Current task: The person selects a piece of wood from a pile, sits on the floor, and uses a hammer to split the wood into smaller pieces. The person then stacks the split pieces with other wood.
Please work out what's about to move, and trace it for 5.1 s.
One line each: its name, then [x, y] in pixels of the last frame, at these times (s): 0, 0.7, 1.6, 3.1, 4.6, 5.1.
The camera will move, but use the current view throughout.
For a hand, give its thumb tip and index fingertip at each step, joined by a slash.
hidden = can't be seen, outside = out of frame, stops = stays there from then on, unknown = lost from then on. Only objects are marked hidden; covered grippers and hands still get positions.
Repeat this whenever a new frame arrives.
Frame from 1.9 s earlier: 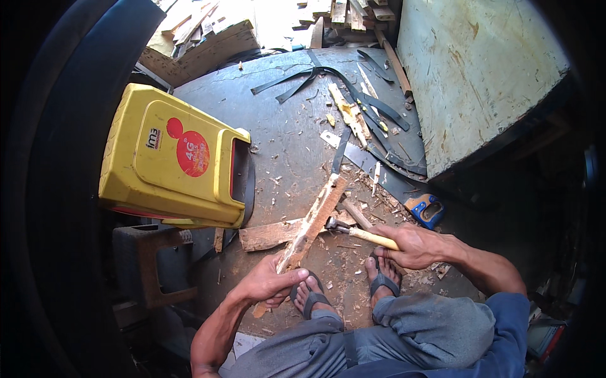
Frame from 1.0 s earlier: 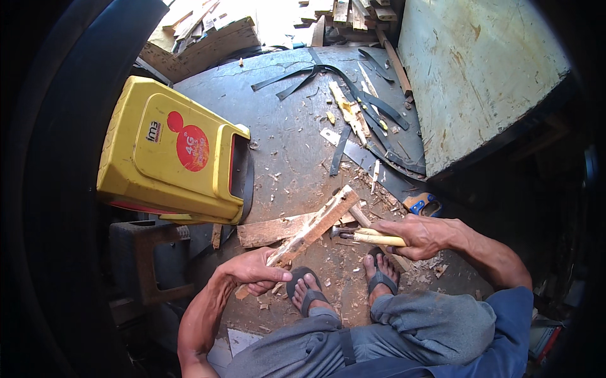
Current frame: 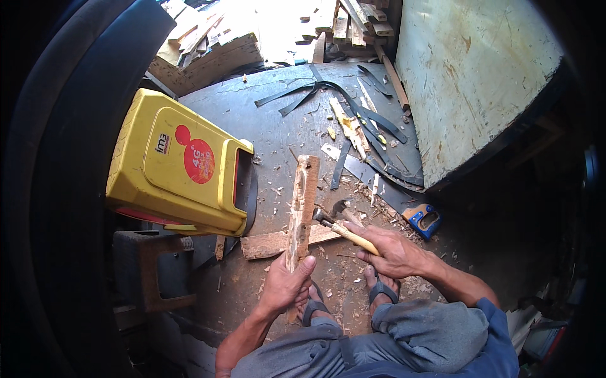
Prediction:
narrow splintered wood strip: [299, 230] [304, 237] [311, 217] [302, 229] [306, 223] [312, 220]
yellow-handled pincers: [350, 235] [375, 240] [366, 232] [364, 209] [354, 187] [354, 195]
left hand: [312, 258]/[307, 263] [309, 267]/[299, 268] [297, 233]/[319, 258] [288, 245]/[306, 268] [292, 227]/[321, 246] [301, 226]/[324, 247]
right hand: [362, 256]/[348, 224] [382, 249]/[360, 250] [366, 242]/[355, 254] [374, 225]/[359, 197] [379, 195]/[362, 166] [363, 213]/[366, 185]

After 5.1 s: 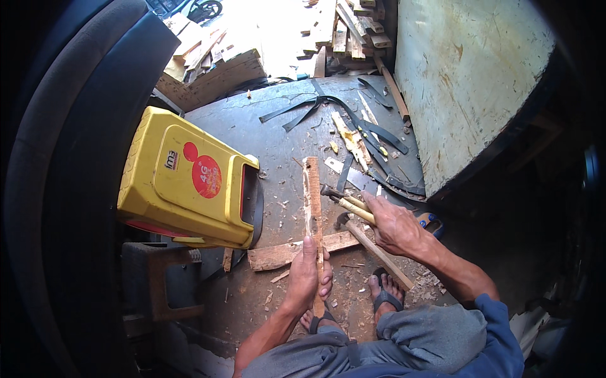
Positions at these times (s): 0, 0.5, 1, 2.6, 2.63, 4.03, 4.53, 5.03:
narrow splintered wood strip: [314, 232] [323, 225] [304, 234] [313, 273] [311, 275] [308, 265] [311, 263] [296, 258]
yellow-handled pincers: [355, 207] [343, 215] [404, 211] [391, 219] [391, 219] [391, 219] [391, 219] [399, 219]
claw hammer with wooden handle: [373, 249] [373, 249] [373, 249] [354, 223] [354, 223] [332, 217] [337, 240] [362, 256]
left hand: [303, 237]/[327, 258] [311, 232]/[341, 246] [293, 249]/[310, 265] [315, 281]/[307, 284] [315, 280]/[307, 283] [312, 273]/[305, 280] [314, 273]/[307, 278] [283, 267]/[306, 284]
right hand: [364, 224]/[367, 196] [346, 234]/[352, 224] [401, 234]/[406, 214] [367, 234]/[373, 237] [368, 229]/[374, 236] [354, 248]/[358, 236] [356, 252]/[366, 246] [395, 244]/[405, 223]

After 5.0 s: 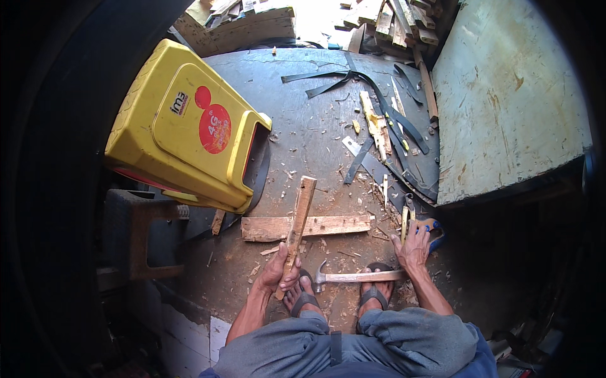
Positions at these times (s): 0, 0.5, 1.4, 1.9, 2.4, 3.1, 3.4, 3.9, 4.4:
narrow splintered wood strip: [295, 235] [311, 237] [320, 238] [352, 225] [344, 224] [358, 213] [370, 225] [399, 195] [312, 208]
wide wooden plank with nails: [307, 227] [307, 227] [307, 227] [307, 227] [307, 227] [307, 227] [307, 227] [306, 225] [292, 205]
yellow-handled pincers: [408, 219] [412, 216] [378, 213] [376, 207] [378, 210] [431, 237] stops
left hand: [280, 243]/[300, 264] [299, 240]/[314, 263] [308, 241]/[321, 266] [339, 235]/[357, 257] [328, 228]/[349, 251] [345, 214]/[357, 221] [359, 229]/[358, 225] [301, 241]/[297, 213] [296, 225]/[278, 201]
right hand: [395, 242]/[409, 223] [411, 231]/[409, 225] [387, 229]/[380, 198] [368, 225]/[376, 219] [372, 225]/[372, 221] [359, 246]/[358, 224] [359, 250]/[358, 230] [394, 224]/[400, 208] [353, 228]/[358, 208]

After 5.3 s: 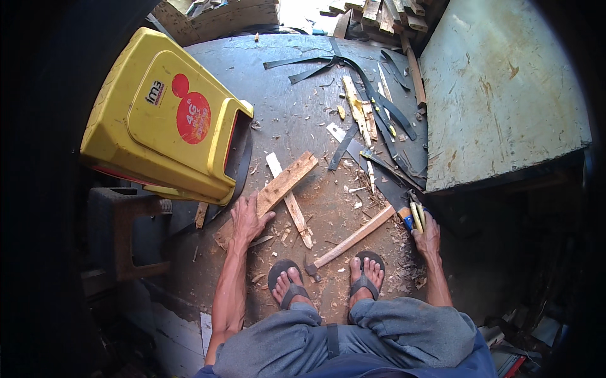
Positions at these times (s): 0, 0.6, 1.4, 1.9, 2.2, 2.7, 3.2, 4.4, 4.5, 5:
claw hammer with wooden handle: [351, 241] [351, 242] [290, 185] [307, 181] [316, 181] [325, 214] [313, 177] [341, 191] [334, 182] [358, 198]
left hand: [273, 214]/[256, 191] [279, 209]/[257, 193] [286, 209]/[265, 189] [285, 210]/[265, 190] [286, 207]/[266, 187] [285, 209]/[266, 189] [286, 209]/[266, 188] [286, 203]/[266, 180] [285, 203]/[265, 180] [278, 202]/[257, 182]
right hand: [415, 232]/[426, 209] [356, 246]/[356, 235] [333, 212]/[337, 192] [339, 199]/[345, 184] [344, 197]/[348, 186] [338, 218]/[347, 205] [345, 201]/[351, 184] [348, 201]/[359, 196] [346, 200]/[357, 195] [360, 197]/[361, 206]

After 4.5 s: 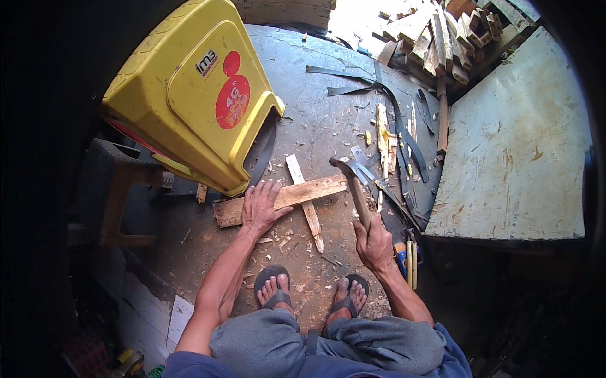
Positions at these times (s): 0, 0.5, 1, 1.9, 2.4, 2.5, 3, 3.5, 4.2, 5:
wide wooden plank with nails: [280, 198] [275, 192] [270, 199] [271, 196] [269, 195] [270, 194] [279, 184] [306, 213] [315, 220] [332, 205]
yellow-handled pincers: [412, 261] [412, 261] [412, 261] [412, 261] [412, 261] [412, 261] [412, 253] [407, 243] [398, 236] [402, 232]
claw hammer with wooden handle: [364, 212] [374, 229] [375, 212] [356, 217] [362, 221] [355, 214] [370, 262] stops
left hand: [291, 209]/[278, 181] [285, 206]/[269, 180] [280, 207]/[265, 179] [280, 209]/[266, 181] [279, 208]/[266, 181] [280, 206]/[266, 179] [272, 192]/[289, 200] [306, 230]/[309, 223] [321, 243]/[312, 227] [333, 222]/[328, 212]
right hand: [356, 225]/[367, 223] [368, 225]/[365, 233] [372, 193]/[365, 209] [347, 221]/[355, 219] [344, 219]/[356, 218] [345, 221]/[357, 221] [403, 261]/[420, 253] [389, 255]/[395, 238] [378, 245]/[384, 232] [374, 240]/[381, 215]

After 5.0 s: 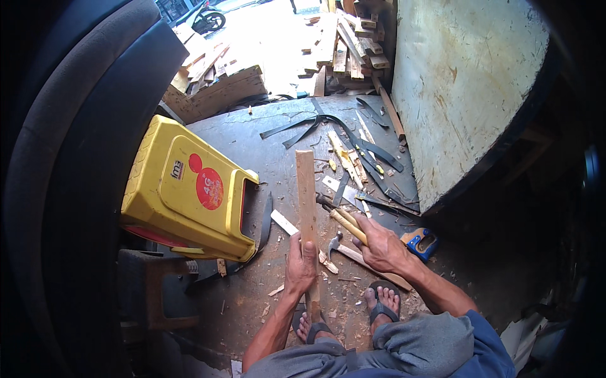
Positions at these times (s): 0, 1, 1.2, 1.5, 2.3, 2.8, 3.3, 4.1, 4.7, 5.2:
wide wooden plank with nails: [309, 232] [300, 249] [294, 245] [313, 249] [305, 250] [325, 235] [318, 252] [305, 245] [311, 242] [321, 242]
yellow-handled pincers: [347, 220] [349, 234] [375, 234] [363, 221] [360, 219] [343, 220] [372, 218] [370, 215] [359, 210] [363, 212]
left hand: [311, 243]/[313, 239] [278, 245]/[311, 246] [280, 246]/[309, 253] [306, 257]/[319, 257] [305, 261]/[306, 253] [326, 246]/[330, 245] [301, 259]/[319, 258] [304, 265]/[301, 250] [312, 259]/[313, 248] [323, 255]/[326, 252]
right hand: [359, 242]/[355, 220] [350, 257]/[350, 244] [370, 253]/[370, 234] [375, 242]/[365, 211] [369, 236]/[375, 224] [344, 241]/[352, 231] [383, 232]/[384, 221] [376, 238]/[363, 208] [354, 236]/[361, 227] [365, 234]/[364, 211]

